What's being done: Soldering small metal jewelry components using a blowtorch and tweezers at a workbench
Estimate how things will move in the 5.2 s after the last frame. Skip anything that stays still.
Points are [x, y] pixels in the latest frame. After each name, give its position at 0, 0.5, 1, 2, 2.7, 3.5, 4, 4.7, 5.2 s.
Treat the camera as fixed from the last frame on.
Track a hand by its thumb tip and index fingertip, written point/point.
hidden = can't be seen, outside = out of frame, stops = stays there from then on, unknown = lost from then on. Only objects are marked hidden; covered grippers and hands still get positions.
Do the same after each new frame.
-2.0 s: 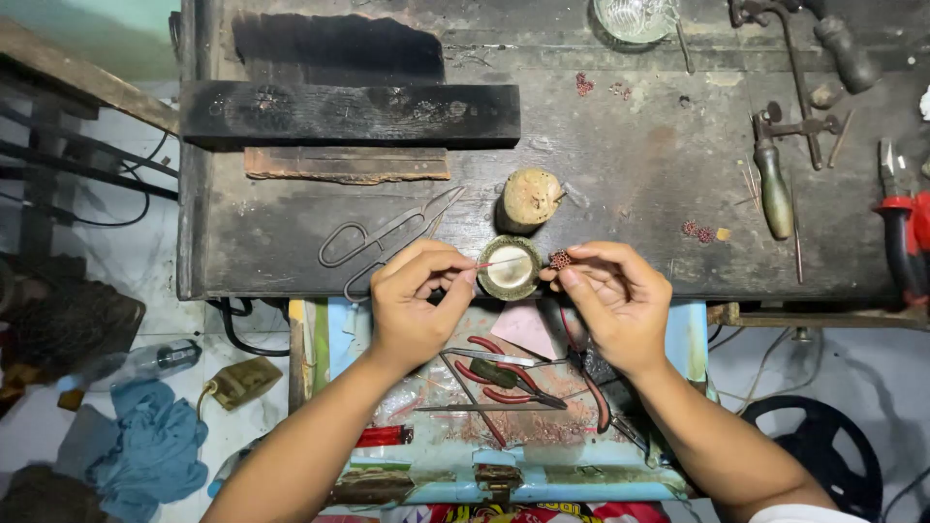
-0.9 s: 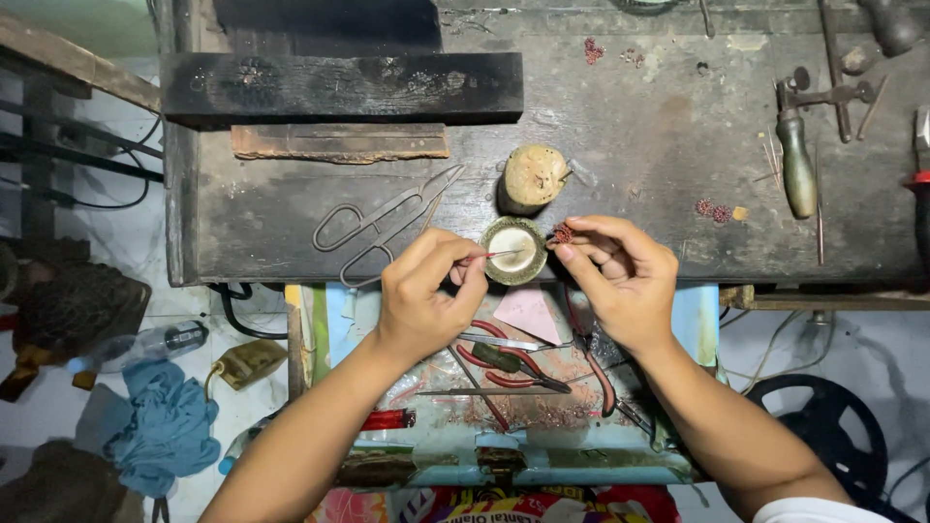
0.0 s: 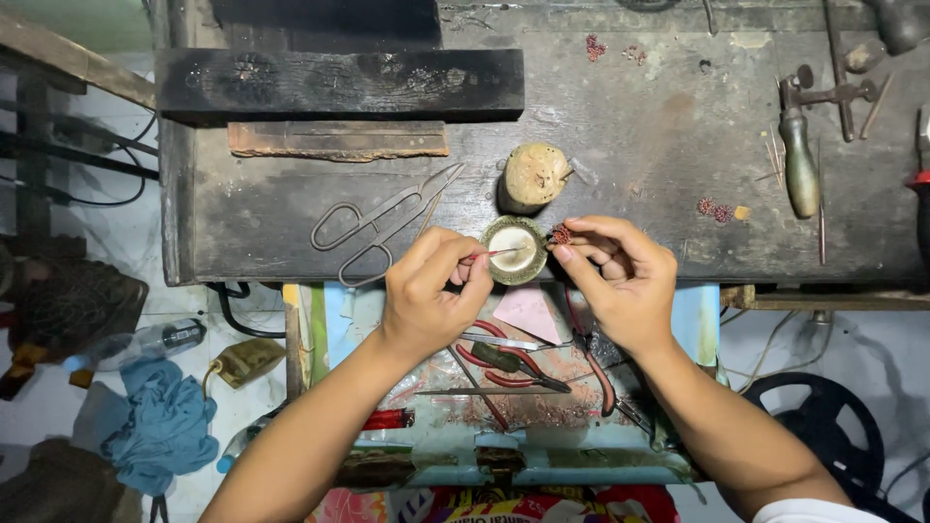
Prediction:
thin red-handled applicator pick: [493, 253] [492, 252] [494, 252] [494, 252] [508, 269] stops
small copper filigree jewelry piece: [559, 235] [558, 235] [556, 237] [555, 238] [553, 250] [548, 255] stops
left hand: [479, 253]/[484, 258] [481, 253]/[486, 257] [481, 253]/[486, 257] [480, 252]/[485, 257] [482, 270]/[486, 274] [488, 270]/[491, 274] stops
right hand: [562, 249]/[572, 227] [561, 249]/[570, 228] [559, 249]/[570, 230] [556, 250]/[569, 234] [552, 258]/[563, 245] [547, 263]/[553, 251] stops

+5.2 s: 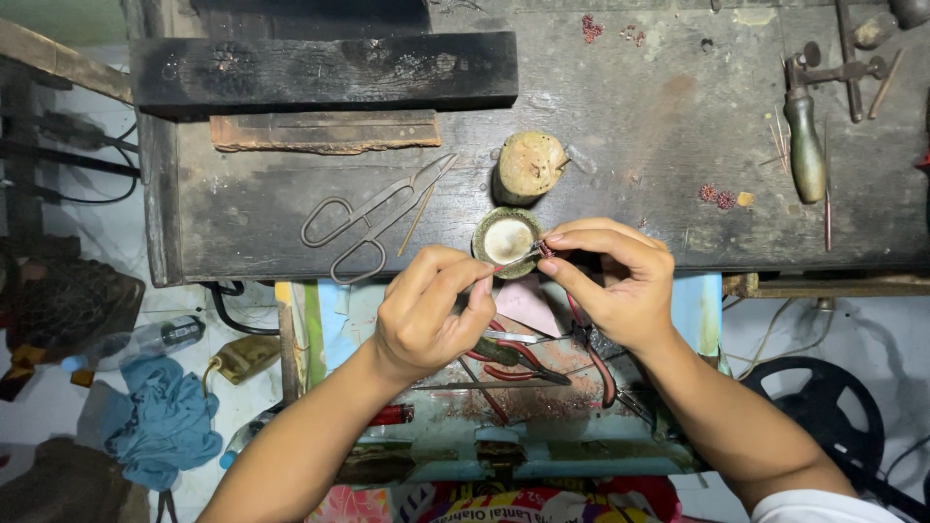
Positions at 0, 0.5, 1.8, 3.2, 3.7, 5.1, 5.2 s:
thin red-handled applicator pick: [510, 264] [511, 265] [491, 255] [505, 261] [503, 262] [493, 249] [493, 249]
small copper filigree jewelry piece: [543, 248] [543, 249] [553, 235] [546, 245] [546, 246] [560, 228] [561, 226]
left hand: [481, 273]/[487, 274] [480, 275]/[490, 276] [475, 251]/[480, 257] [483, 266]/[489, 267] [484, 265]/[490, 266] [476, 250]/[478, 255] [475, 251]/[479, 257]
right hand: [541, 258]/[551, 249] [542, 257]/[552, 248] [550, 245]/[565, 230] [542, 254]/[554, 246] [541, 255]/[553, 247] [558, 235]/[567, 218] [559, 236]/[568, 219]

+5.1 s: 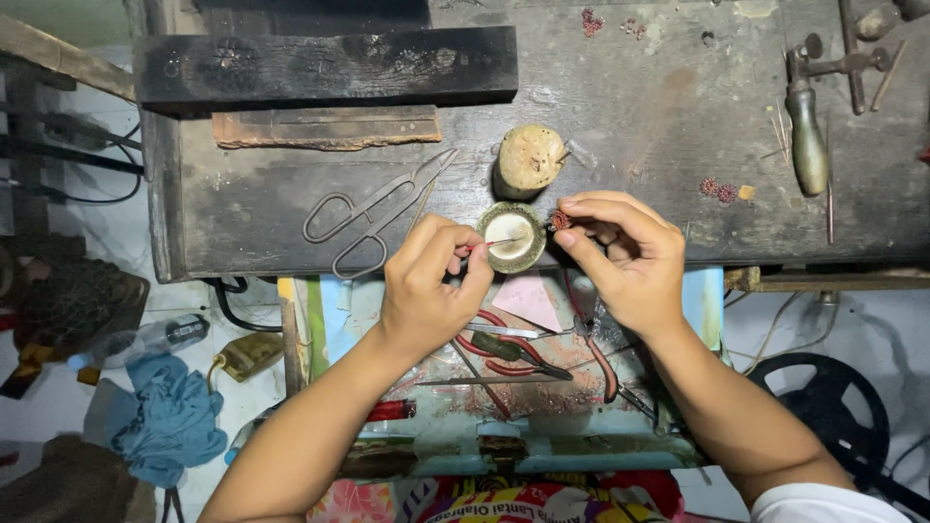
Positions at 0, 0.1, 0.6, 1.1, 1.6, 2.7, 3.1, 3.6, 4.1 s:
small copper filigree jewelry piece: [559, 221] [561, 220] [557, 221] [555, 220] [555, 221] [552, 224] [551, 227] [548, 229] [546, 237]
right hand: [558, 228]/[566, 212] [559, 229]/[567, 212] [560, 230]/[565, 211] [566, 225]/[564, 214] [560, 223]/[557, 213] [559, 229]/[557, 217] [558, 229]/[557, 219] [555, 232]/[554, 222] [554, 239]/[553, 229]

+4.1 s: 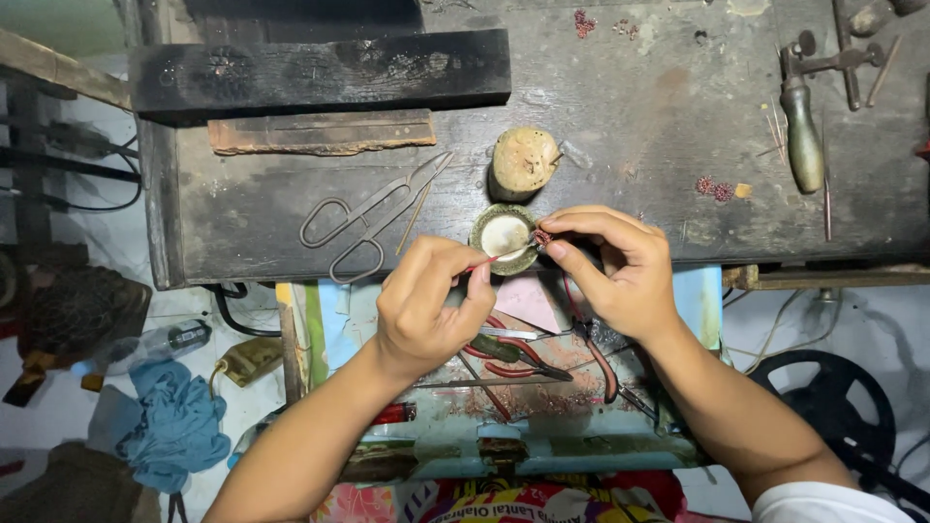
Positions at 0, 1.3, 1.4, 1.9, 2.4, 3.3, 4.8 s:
thin red-handled applicator pick: [501, 257] [507, 258] [507, 258] [504, 259] [483, 242] [496, 253] [501, 253]
left hand: [479, 262]/[487, 261] [484, 264]/[490, 266] [484, 265]/[491, 265] [479, 269]/[489, 270] [467, 242]/[469, 247] [481, 258]/[485, 258] [481, 260]/[487, 261]

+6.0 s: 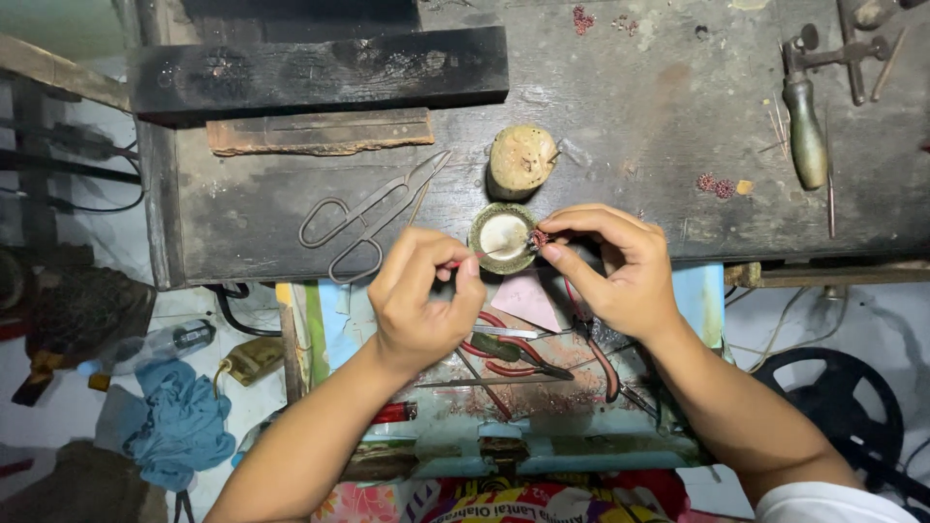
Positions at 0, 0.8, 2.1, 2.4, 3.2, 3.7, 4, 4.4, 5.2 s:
right hand: [544, 243]/[545, 231] [543, 245]/[545, 234] [550, 235]/[547, 223] [560, 228]/[558, 216] [547, 240]/[553, 215] [544, 241]/[552, 224] [542, 242]/[552, 226] [537, 244]/[546, 231] [545, 251]/[550, 220]

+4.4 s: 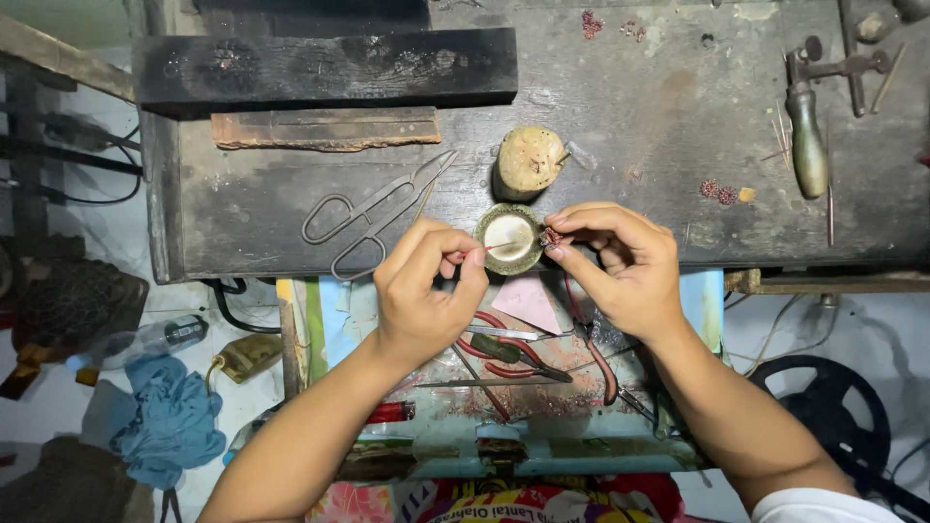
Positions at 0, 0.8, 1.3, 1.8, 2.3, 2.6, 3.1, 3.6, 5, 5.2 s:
thin red-handled applicator pick: [487, 248] [502, 255] [502, 256] [505, 257] [507, 258] [509, 259] [512, 260] [485, 248] [509, 259] [510, 260]
left hand: [476, 247]/[478, 255] [478, 252]/[482, 255] [483, 256]/[487, 256] [489, 261]/[491, 259] [491, 263]/[493, 261] [489, 265]/[493, 261] [490, 265]/[495, 262] [470, 245]/[471, 252] [490, 262]/[494, 262] [490, 262]/[494, 262]

